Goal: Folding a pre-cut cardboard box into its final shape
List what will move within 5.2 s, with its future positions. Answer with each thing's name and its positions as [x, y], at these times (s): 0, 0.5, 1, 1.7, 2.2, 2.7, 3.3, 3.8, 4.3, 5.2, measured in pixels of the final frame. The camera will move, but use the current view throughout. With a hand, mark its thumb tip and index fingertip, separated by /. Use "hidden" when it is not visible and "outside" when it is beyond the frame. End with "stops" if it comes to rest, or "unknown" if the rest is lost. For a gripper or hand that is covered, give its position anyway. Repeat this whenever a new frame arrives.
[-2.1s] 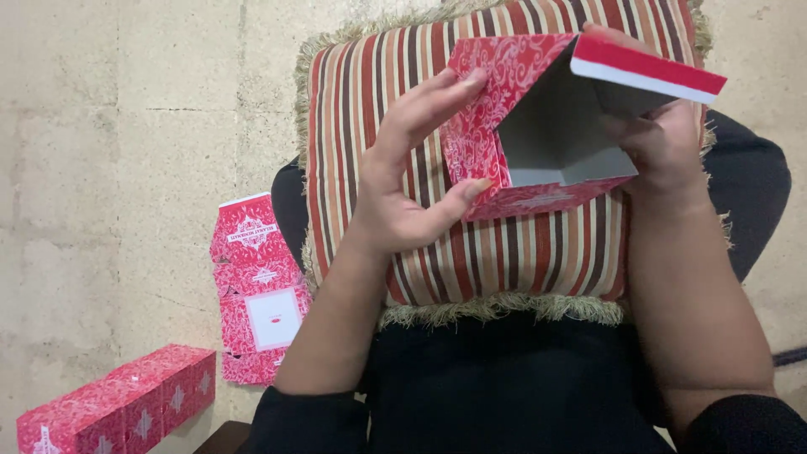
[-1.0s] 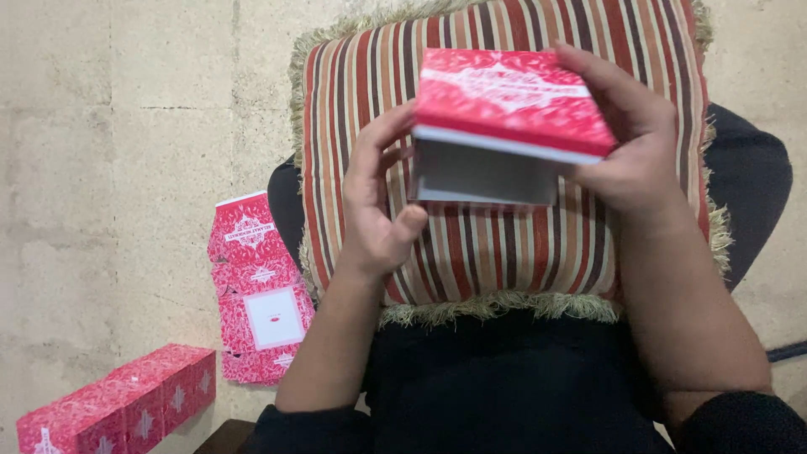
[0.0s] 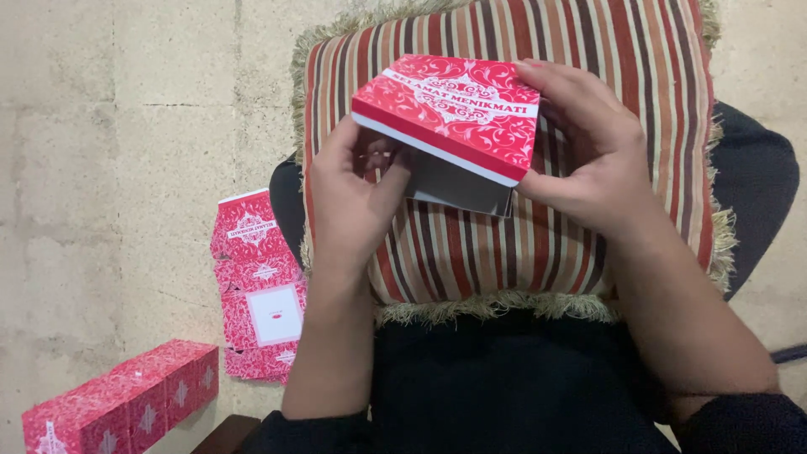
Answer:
pink patterned cardboard box: [451, 126] [449, 121] [449, 122] [469, 126] [466, 132] [465, 136] [464, 137] [467, 139] [474, 146] [366, 101]
left hand: [401, 159]/[397, 122] [384, 133]/[376, 104] [374, 144]/[385, 137] [459, 211]/[421, 53] [443, 198]/[436, 108] [432, 191]/[436, 118] [437, 200]/[435, 129] [429, 190]/[434, 136] [424, 167]/[397, 85] [359, 162]/[303, 130]
right hand: [514, 166]/[528, 75] [512, 161]/[525, 76] [510, 162]/[526, 71] [523, 162]/[536, 62] [530, 171]/[536, 66] [579, 216]/[530, 78] [520, 210]/[522, 86] [521, 216]/[520, 90] [527, 220]/[538, 61] [560, 164]/[563, 48]

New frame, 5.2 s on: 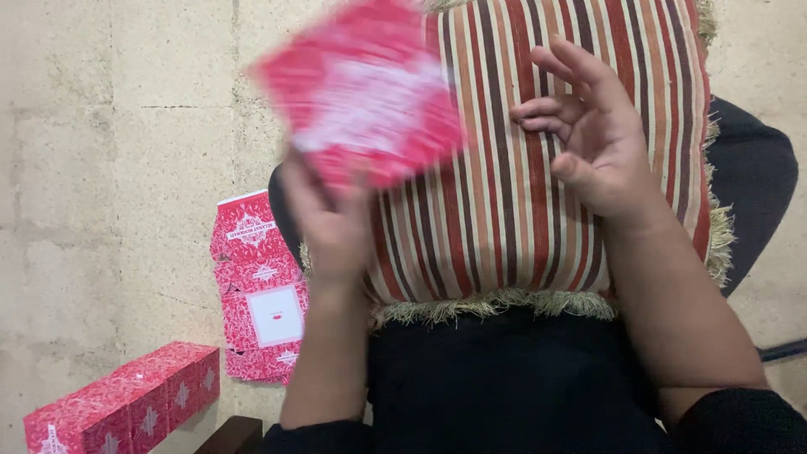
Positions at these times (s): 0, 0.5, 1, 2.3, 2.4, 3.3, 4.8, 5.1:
pink patterned cardboard box: [363, 101] [115, 256] [160, 314] [166, 327] [169, 329] [188, 359] stops
pink pre-cut cardboard box blank: [262, 286] [262, 286] [262, 286] [262, 286] [262, 286] [262, 287] [242, 272] [244, 280]
left hand: [357, 162]/[301, 131] [105, 275]/[120, 275] [155, 324]/[128, 354] [213, 282]/[174, 299] [213, 284]/[176, 305] [252, 252]/[217, 269] [179, 245]/[167, 260] [172, 244]/[162, 247]
right hand: [556, 162]/[559, 46] [544, 131]/[544, 73] [547, 129]/[543, 80] [541, 127]/[536, 82] [542, 126]/[535, 80] [540, 125]/[533, 83] [541, 129]/[536, 88] [544, 130]/[538, 89]

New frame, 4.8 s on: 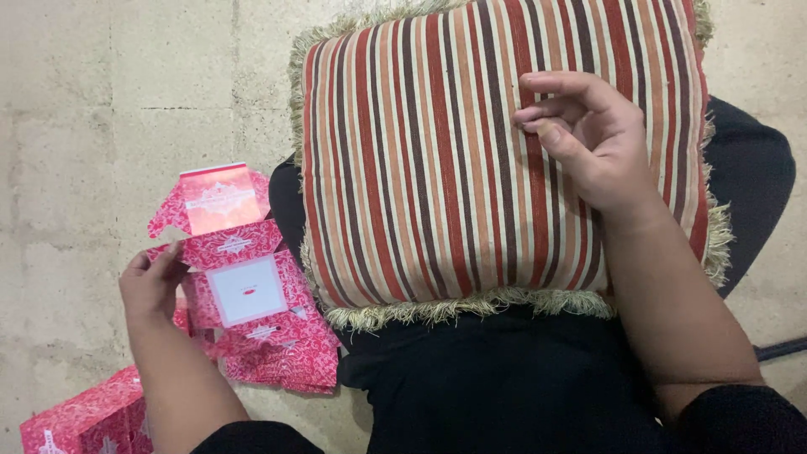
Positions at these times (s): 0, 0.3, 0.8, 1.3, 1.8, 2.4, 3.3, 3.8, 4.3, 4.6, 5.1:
pink pre-cut cardboard box blank: [237, 267] [230, 271] [173, 265] [122, 204] [434, 113] [444, 156] [470, 151] [503, 153] [499, 158] [504, 159] [541, 148]
left hand: [176, 245]/[164, 260] [168, 244]/[158, 247] [70, 261]/[43, 261] [26, 281]/[20, 262] [523, 238]/[528, 224] [566, 315]/[561, 244] [574, 303]/[576, 254] [565, 338]/[584, 262] [478, 323]/[480, 263] [488, 255]/[471, 175] [470, 224]/[427, 140]
right hand: [537, 125]/[532, 85] [540, 127]/[534, 85] [541, 126]/[534, 91] [539, 130]/[532, 93] [685, 107]/[594, 40] [651, 220]/[674, 40] [579, 300]/[622, 217] [653, 201]/[705, 183] [643, 188]/[682, 147] [603, 201]/[605, 145] [541, 208]/[582, 102]

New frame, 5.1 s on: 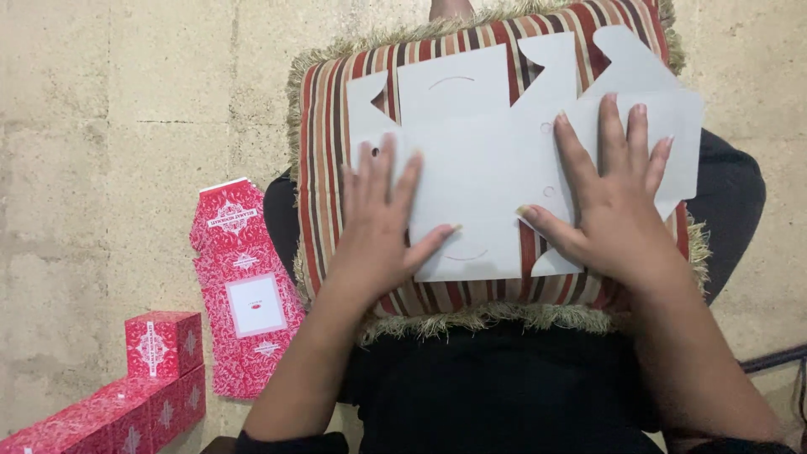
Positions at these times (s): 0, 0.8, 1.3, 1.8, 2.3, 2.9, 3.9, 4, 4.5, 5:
pink pre-cut cardboard box blank: [523, 158] [546, 151] stops
left hand: [456, 229]/[414, 148] [393, 175]/[411, 147] [456, 192]/[436, 131] [456, 185]/[415, 122] [457, 151]/[401, 145] [411, 122]/[395, 159] [412, 154]/[382, 179] [411, 155]/[381, 181] [414, 178]/[393, 193] [419, 203]/[391, 207]
right hand: [522, 213]/[558, 114] [520, 214]/[508, 156] [514, 222]/[508, 156] [514, 221]/[509, 156] [516, 221]/[512, 158] [508, 251]/[460, 207] [490, 295]/[458, 212] [491, 294]/[458, 211] [482, 293]/[459, 208] [480, 292]/[457, 208]

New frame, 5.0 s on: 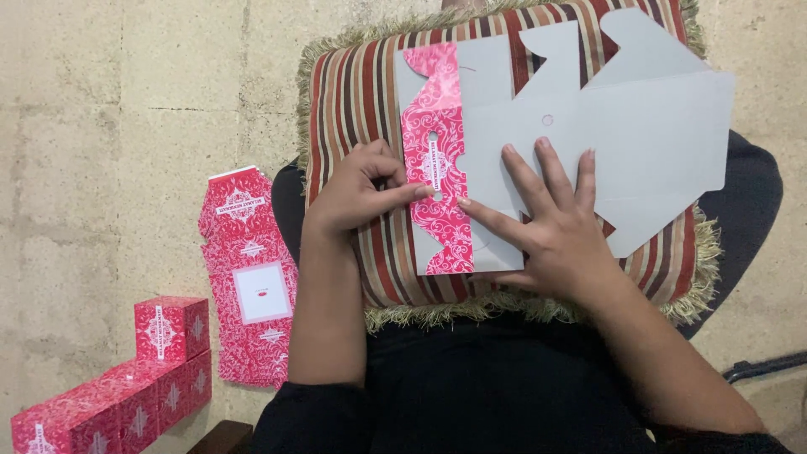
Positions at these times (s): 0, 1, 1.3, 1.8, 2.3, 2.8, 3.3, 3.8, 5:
pink pre-cut cardboard box blank: [559, 146] [560, 146] [556, 149] [554, 161] [569, 186] [598, 168] [443, 148] [447, 159] [463, 128]
left hand: [427, 198]/[399, 201] [425, 213]/[402, 216] [421, 196]/[394, 204] [420, 185]/[394, 186] [422, 183]/[389, 192] [438, 179]/[429, 147] [418, 186]/[421, 138] [340, 173]/[400, 115] [425, 177]/[412, 137]
right hand: [485, 289]/[465, 204] [479, 285]/[465, 201] [475, 322]/[460, 193] [510, 255]/[502, 155] [664, 241]/[749, 205] [757, 203]/outside [536, 166]/[541, 136] [529, 125]/[542, 171] [572, 91]/[554, 119]

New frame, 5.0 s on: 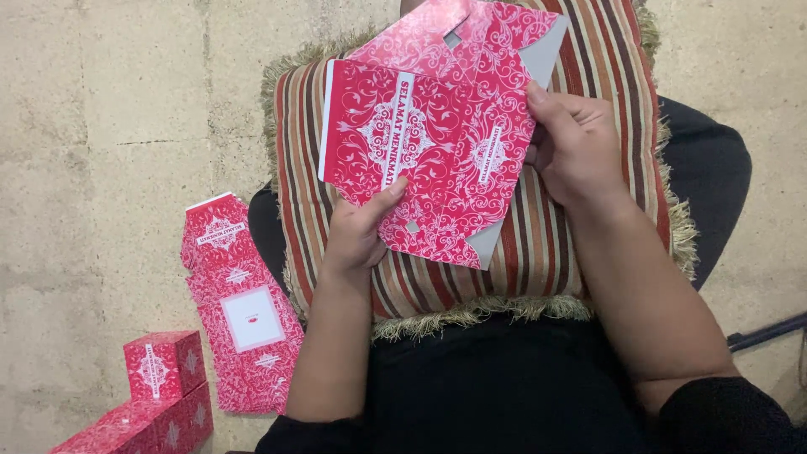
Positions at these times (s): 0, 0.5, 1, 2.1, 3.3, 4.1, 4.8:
pink pre-cut cardboard box blank: [432, 136] [419, 126] [413, 126] [410, 124] [458, 138] [485, 140] [522, 159]
left hand: [400, 186]/[384, 149] [392, 183]/[380, 152] [386, 180]/[373, 150] [384, 177]/[372, 149] [378, 182]/[385, 158] [451, 159]/[371, 102] [421, 169]/[445, 106]
right hand: [531, 92]/[517, 121] [500, 100]/[499, 136] [490, 130]/[497, 164] [478, 183]/[500, 203] [504, 144]/[503, 150] [533, 146]/[532, 104] [614, 112]/[564, 52]

